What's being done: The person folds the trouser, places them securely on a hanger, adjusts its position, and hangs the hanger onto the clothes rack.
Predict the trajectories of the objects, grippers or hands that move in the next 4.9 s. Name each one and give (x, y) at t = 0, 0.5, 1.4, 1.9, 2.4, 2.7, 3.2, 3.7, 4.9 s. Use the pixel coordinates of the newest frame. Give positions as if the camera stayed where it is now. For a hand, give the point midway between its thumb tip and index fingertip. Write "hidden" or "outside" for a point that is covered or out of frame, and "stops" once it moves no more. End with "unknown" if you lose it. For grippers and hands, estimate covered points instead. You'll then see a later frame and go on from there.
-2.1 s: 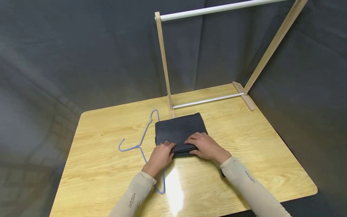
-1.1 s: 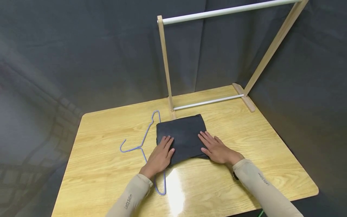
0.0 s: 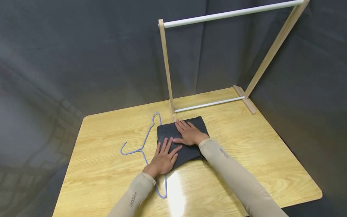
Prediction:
right hand: (178, 132) (171, 130) (161, 147) (165, 151) (211, 137) (205, 140) (206, 139) unknown

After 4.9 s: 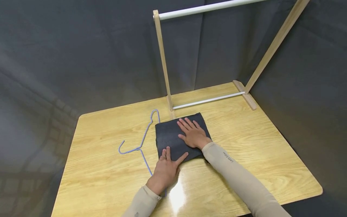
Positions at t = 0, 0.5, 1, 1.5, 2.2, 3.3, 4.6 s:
blue wire hanger: (149, 151) (149, 151) (149, 151) (149, 152) (150, 148) (157, 147) (164, 147)
left hand: (186, 162) (186, 162) (152, 155) (143, 160) (140, 142) (153, 136) (155, 138)
right hand: (180, 130) (190, 134) (190, 135) (191, 135) (197, 137) (163, 152) (159, 137)

